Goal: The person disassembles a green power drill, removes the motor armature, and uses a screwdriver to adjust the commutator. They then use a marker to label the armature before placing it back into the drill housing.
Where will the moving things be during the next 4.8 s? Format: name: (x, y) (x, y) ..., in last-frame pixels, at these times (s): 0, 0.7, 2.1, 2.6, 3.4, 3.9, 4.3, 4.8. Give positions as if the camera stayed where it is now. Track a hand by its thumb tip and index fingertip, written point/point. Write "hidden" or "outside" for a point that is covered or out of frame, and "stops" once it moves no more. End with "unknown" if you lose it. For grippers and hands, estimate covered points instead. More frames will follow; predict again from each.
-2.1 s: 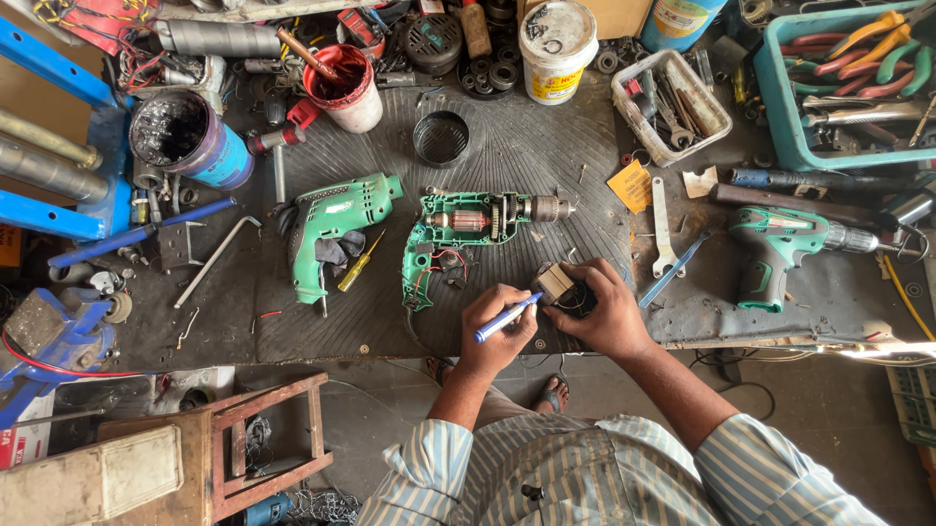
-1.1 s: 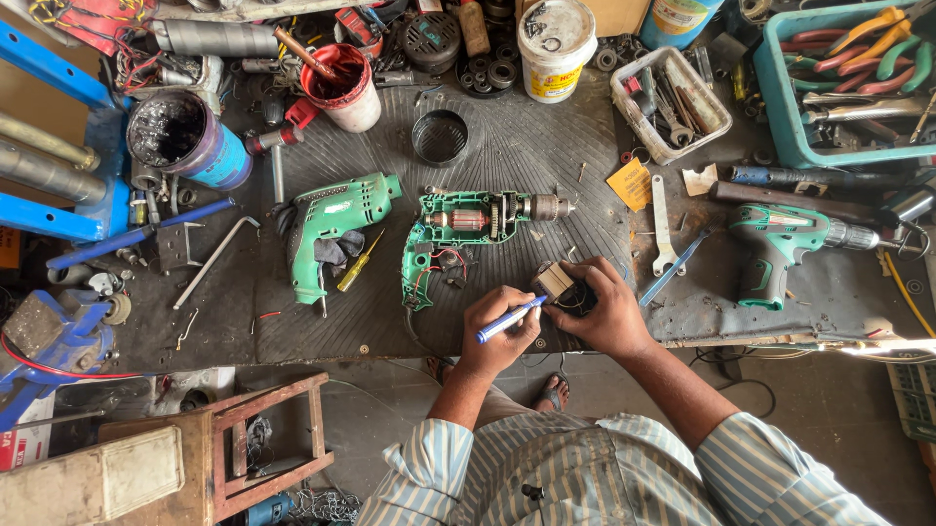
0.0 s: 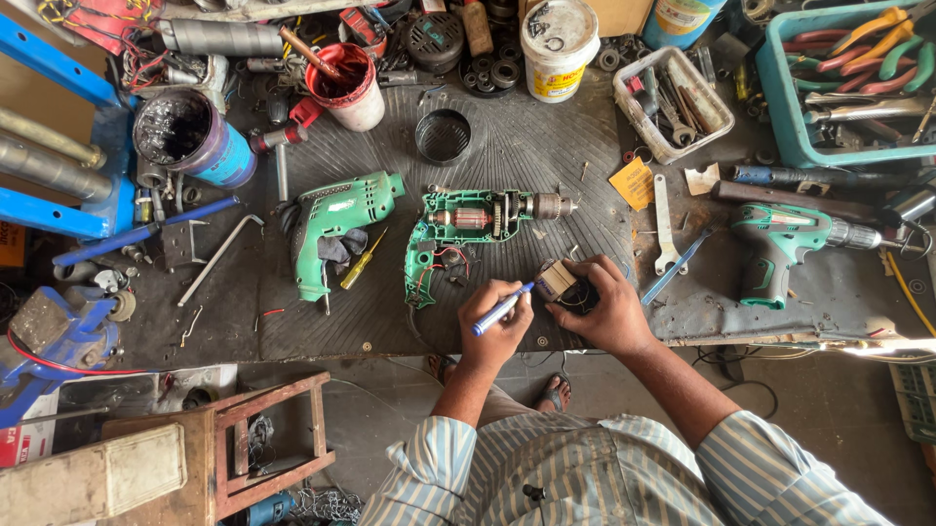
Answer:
right hand: (553, 311)/(568, 262) (555, 308)/(570, 260) (557, 298)/(573, 254) (559, 301)/(582, 264) (567, 298)/(558, 259) stops

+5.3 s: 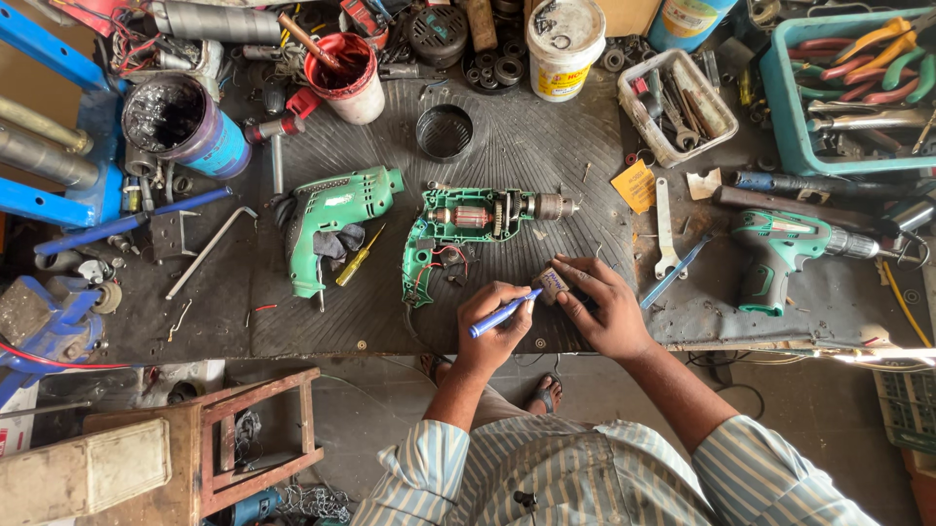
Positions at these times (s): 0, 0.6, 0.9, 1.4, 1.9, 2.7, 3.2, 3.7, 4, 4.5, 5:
right hand: (559, 297)/(557, 262) (560, 297)/(557, 261) (560, 297)/(558, 261) (561, 298)/(557, 262) (562, 298)/(557, 262) (560, 297)/(574, 252) (559, 305)/(573, 254) (558, 309)/(565, 260) stops

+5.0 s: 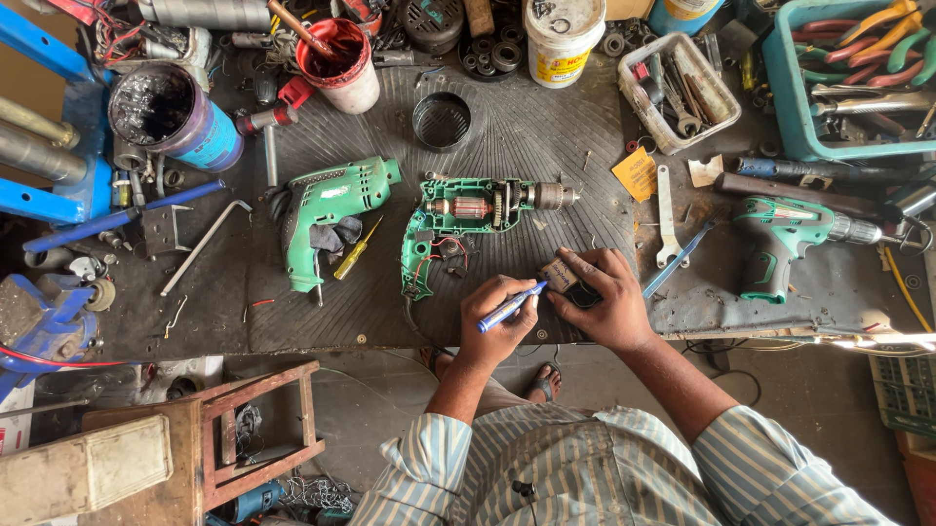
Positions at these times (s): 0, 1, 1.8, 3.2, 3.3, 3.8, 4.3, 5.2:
blue marker pen: (512, 307) (515, 310) (510, 303) (516, 307) (517, 305) (486, 285) (507, 270) (548, 287)
metal motor stator with wires: (563, 278) (562, 276) (566, 274) (566, 273) (566, 273) (559, 275) (546, 283) (558, 242)
left hand: (536, 296)/(532, 283) (540, 303)/(537, 288) (534, 293)/(527, 278) (541, 298)/(536, 283) (540, 299)/(536, 285) (505, 275)/(496, 252) (549, 298)/(519, 241) (566, 326)/(578, 290)
right hand: (555, 298)/(563, 249) (556, 301)/(562, 250) (559, 296)/(567, 245) (561, 296)/(569, 243) (561, 297)/(568, 244) (554, 304)/(573, 239) (546, 305)/(552, 255) (604, 314)/(617, 284)

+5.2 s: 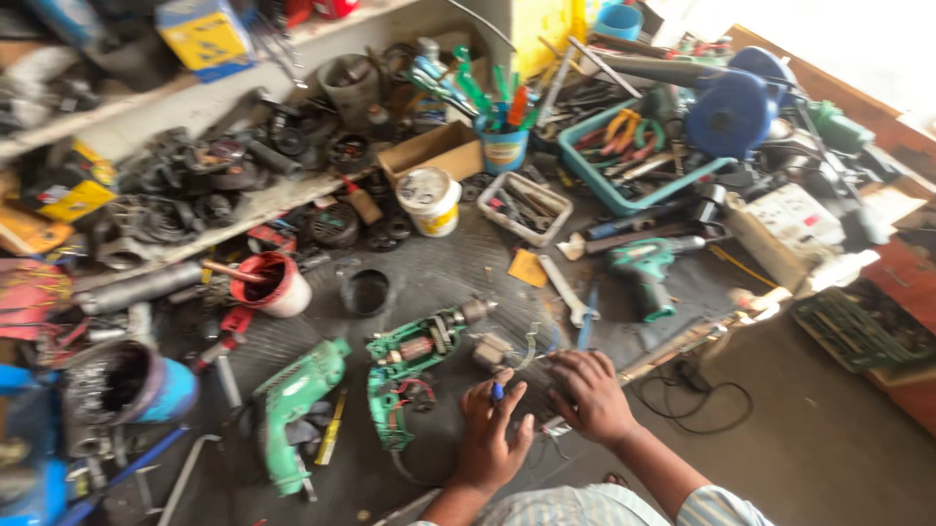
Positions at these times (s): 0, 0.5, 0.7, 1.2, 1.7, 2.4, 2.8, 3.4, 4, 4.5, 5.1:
blue marker pen: (497, 393) (640, 362) (665, 370) (658, 378) (664, 356) hidden hidden hidden hidden hidden hidden
metal motor stator with wires: (491, 351) (491, 351) (491, 351) (491, 351) (491, 351) (491, 351) (491, 351) (503, 300) (495, 307) stops
black trigger switch with red wires: (420, 397) (420, 397) (420, 397) (420, 397) (420, 397) (420, 397) (420, 397) (377, 401) (358, 394) (324, 407) (405, 420)
left hand: (528, 420)/(520, 384) (639, 396)/(656, 361) (671, 387)/(661, 346) (654, 390)/(651, 375) (673, 358)/(659, 353) (583, 409)/(572, 392) (418, 430)/(406, 417) (400, 407)/(382, 390) (373, 407)/(361, 401) (344, 413)/(332, 400) (407, 430)/(400, 427)
right hand: (555, 394)/(551, 365) (677, 340)/(709, 320) (680, 316)/(689, 323) (665, 349)/(659, 353) (673, 340)/(663, 337) (614, 426)/(599, 417) (494, 371)/(504, 331) (518, 326)/(515, 291) (428, 418)/(426, 394) (450, 411)/(439, 395) (441, 403)/(436, 396)

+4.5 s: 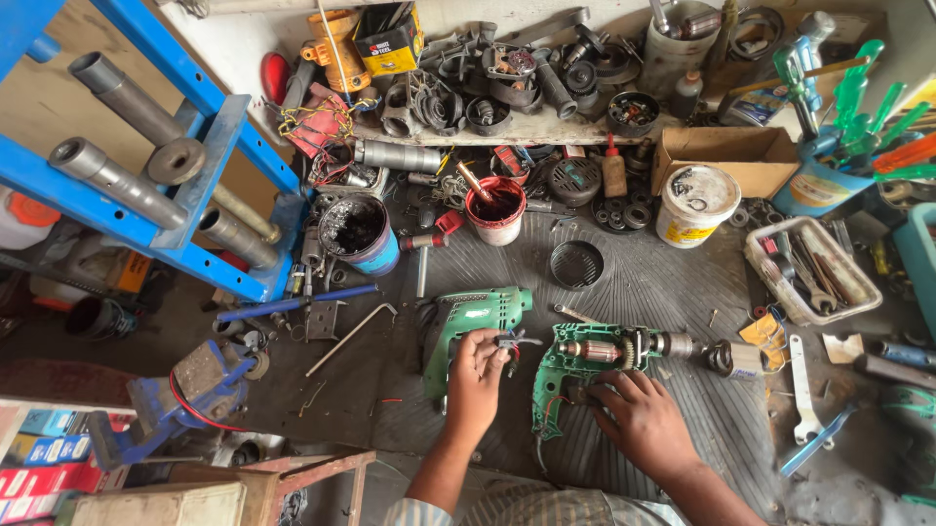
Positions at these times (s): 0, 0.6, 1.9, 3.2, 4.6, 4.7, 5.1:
black trigger switch with red wires: (507, 342) (560, 396) (543, 390) (543, 393) (542, 390) (544, 390) (554, 400)
left hand: (506, 351)/(501, 333) (547, 400)/(541, 393) (533, 400)/(521, 377) (540, 423)/(538, 415) (539, 399)/(532, 389) (542, 397)/(533, 389) (506, 388)/(506, 381)
right hand: (596, 412)/(595, 391) (584, 396)/(580, 385) (553, 396)/(576, 376) (554, 398)/(558, 380) (559, 414)/(551, 397) (564, 415)/(556, 397) (583, 405)/(584, 403)

